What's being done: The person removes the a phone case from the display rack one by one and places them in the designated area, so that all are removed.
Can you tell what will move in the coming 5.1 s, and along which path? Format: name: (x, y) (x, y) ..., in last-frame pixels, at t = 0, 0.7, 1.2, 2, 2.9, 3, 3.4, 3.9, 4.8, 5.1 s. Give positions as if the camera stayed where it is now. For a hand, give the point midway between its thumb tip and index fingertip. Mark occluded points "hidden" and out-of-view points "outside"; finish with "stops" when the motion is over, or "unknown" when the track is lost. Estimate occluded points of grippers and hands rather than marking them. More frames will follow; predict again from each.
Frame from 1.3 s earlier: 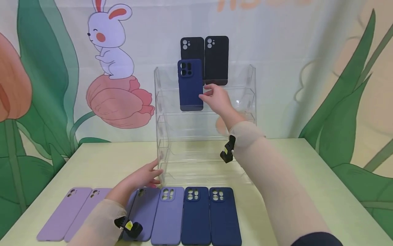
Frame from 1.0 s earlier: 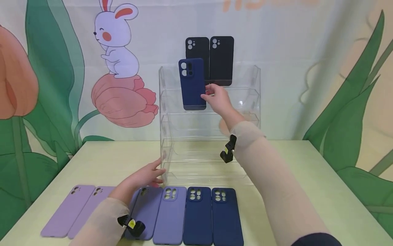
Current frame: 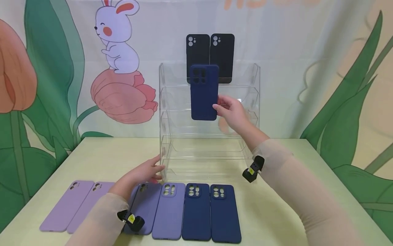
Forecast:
navy blue phone case: (204, 92) (212, 120) (219, 142) (243, 167) (255, 204) (257, 207) (254, 212) (249, 212) stops
right hand: (211, 104) (218, 128) (226, 148) (248, 171) (261, 202) (261, 205) (258, 206) (252, 205) (244, 176) (237, 139)

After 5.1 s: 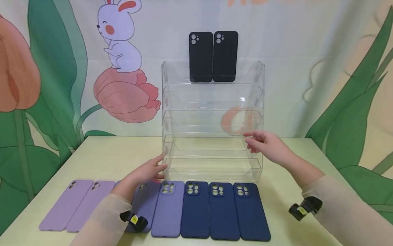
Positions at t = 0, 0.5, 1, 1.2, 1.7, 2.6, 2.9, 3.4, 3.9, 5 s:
black phone case: (225, 57) (225, 57) (225, 57) (225, 57) (225, 57) (232, 48) (233, 49) (236, 85) (251, 128) (283, 196)
right hand: (240, 138) (234, 96) (234, 78) (235, 71) (235, 60) (236, 57) (237, 59) (241, 90) (255, 128) (286, 189)

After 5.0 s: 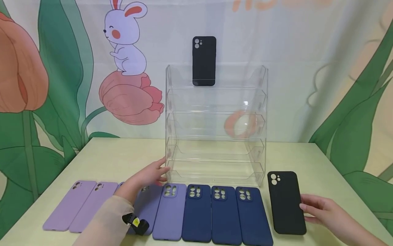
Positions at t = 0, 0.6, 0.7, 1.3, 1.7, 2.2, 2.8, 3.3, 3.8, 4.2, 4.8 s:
black phone case: (286, 202) (286, 217) (285, 219) (281, 217) (280, 212) stops
black phone case: (204, 61) (204, 61) (204, 61) (204, 61) (204, 61) (204, 61) (204, 61) (204, 61) (204, 61) (204, 61) (211, 50)
right hand: (289, 195) (287, 207) (286, 208) (283, 205) (278, 194) (260, 154) (238, 111) (223, 80) (215, 67) (212, 65) (217, 58)

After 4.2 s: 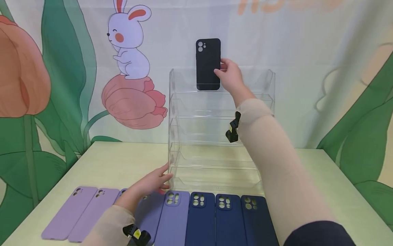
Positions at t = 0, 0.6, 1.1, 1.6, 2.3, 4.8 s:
black phone case: (208, 64) (216, 53) (233, 85) (245, 108) (268, 142) hidden
right hand: (217, 68) (222, 61) (241, 89) (251, 109) (272, 141) unknown

